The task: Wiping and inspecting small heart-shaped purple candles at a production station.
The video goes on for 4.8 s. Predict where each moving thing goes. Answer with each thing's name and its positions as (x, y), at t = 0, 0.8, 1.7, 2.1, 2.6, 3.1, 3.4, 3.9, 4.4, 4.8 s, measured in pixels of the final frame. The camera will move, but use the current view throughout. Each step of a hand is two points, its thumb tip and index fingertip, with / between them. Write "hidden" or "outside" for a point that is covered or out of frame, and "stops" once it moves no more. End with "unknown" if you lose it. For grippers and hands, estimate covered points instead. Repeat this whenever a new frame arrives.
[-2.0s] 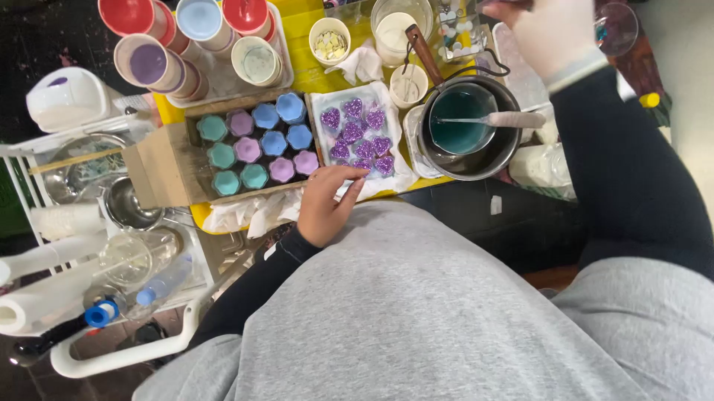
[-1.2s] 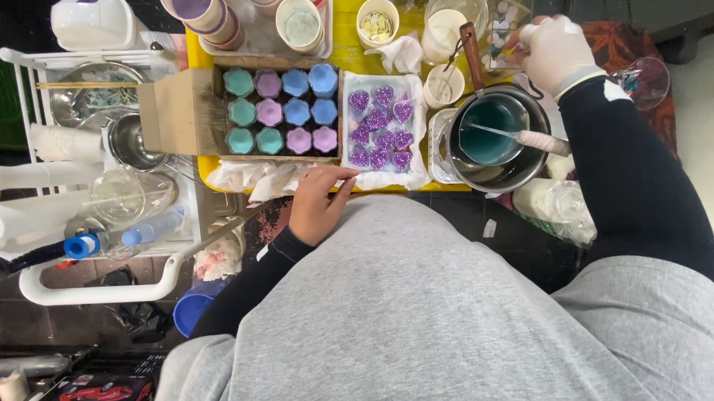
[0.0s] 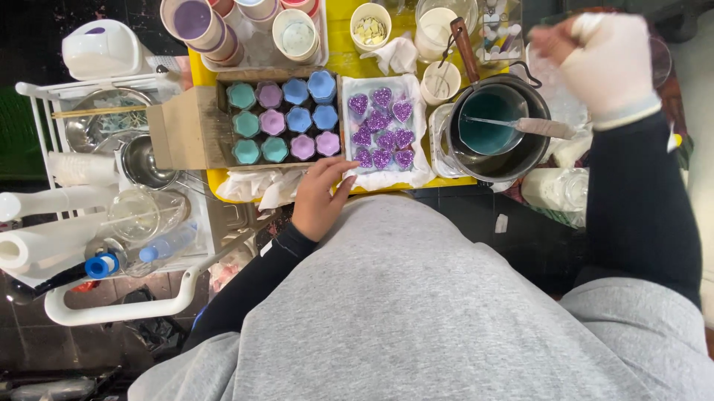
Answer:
crumpled white tissue: (242, 185) (242, 185) (242, 185) (242, 185) (242, 185) (242, 185) (242, 185) (242, 185) (242, 185) (215, 189)
left hand: (353, 177)/(355, 163) (339, 154)/(356, 156) (296, 145)/(349, 129) (308, 151)/(358, 136) (293, 146)/(343, 133) (240, 198)/(258, 203) (207, 211)/(240, 194) (202, 206)/(238, 187) (168, 207)/(200, 186) (161, 220)/(185, 200)
right hand: (541, 36)/(547, 40) (377, 173)/(376, 137) (376, 176)/(383, 144) (365, 190)/(349, 148) (353, 184)/(343, 132) (333, 192)/(327, 184) (311, 194)/(279, 187) (310, 216)/(301, 192) (267, 201)/(250, 195) (222, 198)/(190, 193)

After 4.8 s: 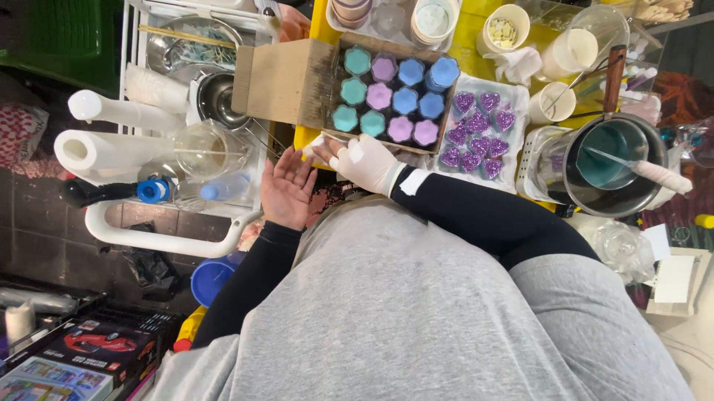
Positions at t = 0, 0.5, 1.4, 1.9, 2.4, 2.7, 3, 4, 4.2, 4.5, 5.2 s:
crumpled white tissue: (319, 147) (343, 140) (433, 155) (542, 115) (479, 109) (466, 115) (443, 134) (490, 110) (520, 113) (473, 165) (491, 154)
left hand: (267, 162)/(292, 149) (271, 158)/(293, 150) (402, 128)/(469, 150) (402, 106)/(473, 126) (403, 99)/(478, 125) (391, 97)/(462, 108) (420, 92)/(494, 109) (464, 95)/(511, 117) (463, 82)/(526, 100) (490, 107)/(547, 123) (466, 109)/(510, 117)
right hand: (340, 159)/(313, 144) (363, 149)/(343, 123) (444, 196)/(444, 179) (547, 137)/(565, 107) (497, 149)/(484, 119) (477, 168)/(485, 134) (465, 168)/(451, 147) (513, 136)/(515, 105) (554, 119)/(548, 102) (543, 136)/(502, 117) (544, 154)/(526, 135)

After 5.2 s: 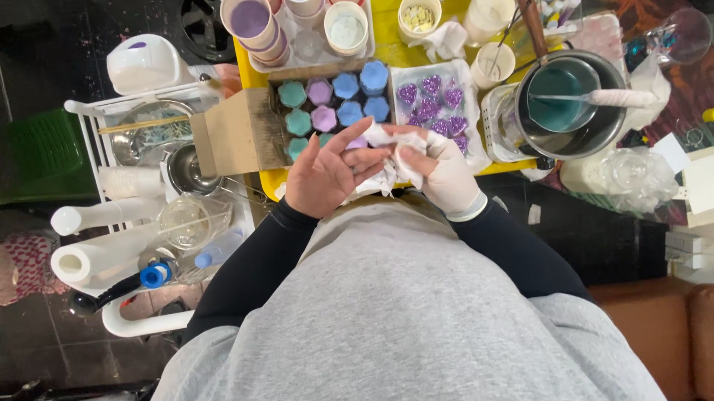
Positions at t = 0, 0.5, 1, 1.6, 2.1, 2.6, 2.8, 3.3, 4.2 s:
crumpled white tissue: (399, 149) (405, 166) (400, 168) (400, 151) (424, 142) (415, 167) (421, 156) (414, 150) (411, 169)
left hand: (312, 134)/(370, 121) (295, 139)/(356, 125) (308, 163)/(370, 148) (311, 149)/(362, 132) (311, 151)/(362, 135) (329, 157)/(378, 150) (338, 163)/(384, 154) (328, 157)/(371, 143) (315, 156)/(351, 123)
right hand: (410, 145)/(393, 131) (405, 166)/(384, 146) (395, 178)/(382, 162) (408, 152)/(395, 131) (425, 138)/(417, 127) (406, 168)/(410, 156) (420, 150)/(425, 138) (413, 143)/(420, 129) (408, 166)/(414, 149)

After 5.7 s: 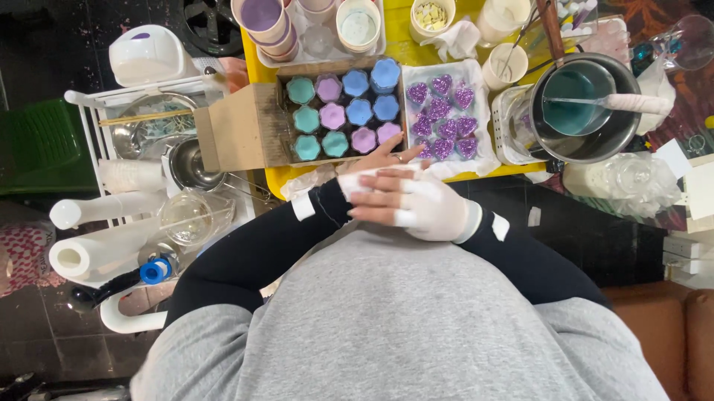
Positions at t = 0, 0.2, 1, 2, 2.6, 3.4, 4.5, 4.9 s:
crumpled white tissue: (359, 183) (379, 161) (341, 182) (302, 184) (300, 174) (311, 173) (305, 155) (305, 155)
left hand: (389, 139)/(420, 139) (406, 198)/(427, 174) (390, 196)/(408, 163) (316, 185)/(319, 174) (310, 180)/(318, 172) (311, 180)/(310, 163) (332, 187)/(323, 168) (347, 198)/(347, 188)
right hand: (394, 186)/(372, 175) (398, 189)/(378, 179) (366, 202)/(338, 180) (357, 178)/(356, 175) (388, 161)/(386, 145) (391, 161)/(385, 153) (369, 180)/(360, 166) (373, 179)/(363, 169)

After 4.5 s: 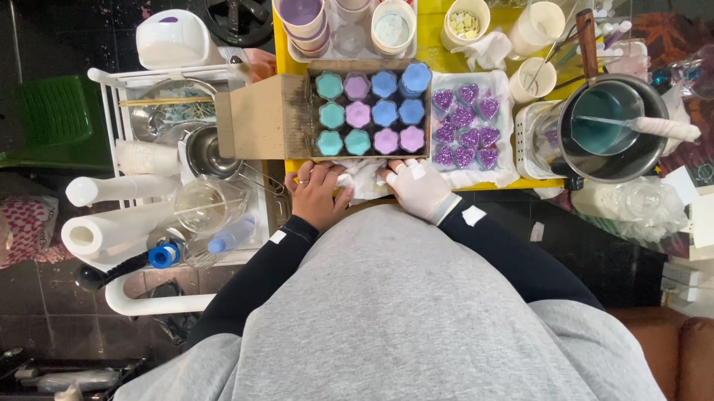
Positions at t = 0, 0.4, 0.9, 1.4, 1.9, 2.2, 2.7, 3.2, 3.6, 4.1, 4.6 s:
left hand: (350, 189)/(343, 169) (365, 202)/(366, 192) (359, 188)/(362, 184) (407, 177)/(404, 174) (435, 133)/(418, 111) (435, 128)/(416, 115) (426, 134)/(417, 124) (430, 136)/(427, 124) (393, 145)/(394, 138) (390, 148)/(392, 144) (399, 149)/(403, 146)
right hand: (389, 186)/(381, 171) (392, 185)/(383, 174) (442, 196)/(445, 191) (479, 185)/(479, 178) (468, 184)/(461, 176) (469, 179)/(461, 173) (472, 176)/(465, 170) (471, 173)/(476, 174) (481, 157)/(488, 156) (477, 159)/(486, 158) (476, 162)/(484, 158)

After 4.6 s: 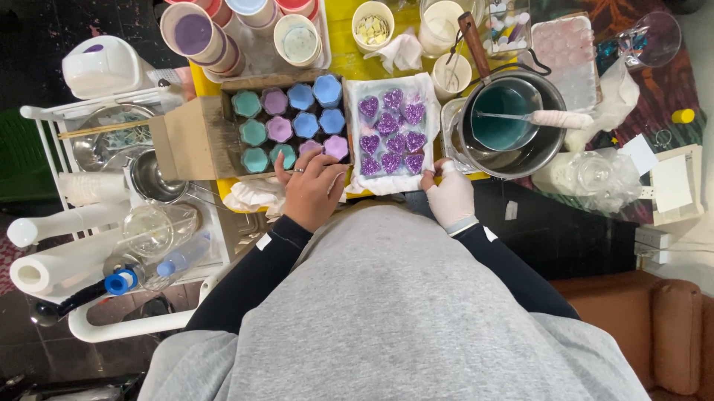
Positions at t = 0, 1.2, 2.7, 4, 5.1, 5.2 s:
white lined tray of purple heart candles: (392, 133) (399, 140) (351, 148) (316, 166) (305, 171) (293, 175)
purple glitter heart candle: (414, 113) (422, 119) (375, 121) (320, 146) (340, 134) (342, 130)
left hand: (341, 174)/(344, 171) (345, 180)/(350, 173) (320, 176)/(316, 150) (291, 197)/(288, 168) (295, 209)/(288, 186) (283, 216)/(277, 196)
right hand: (424, 174)/(433, 169) (438, 179)/(444, 150) (413, 183)/(414, 153) (342, 159)/(349, 128) (365, 140)/(368, 105) (365, 134)/(370, 99)

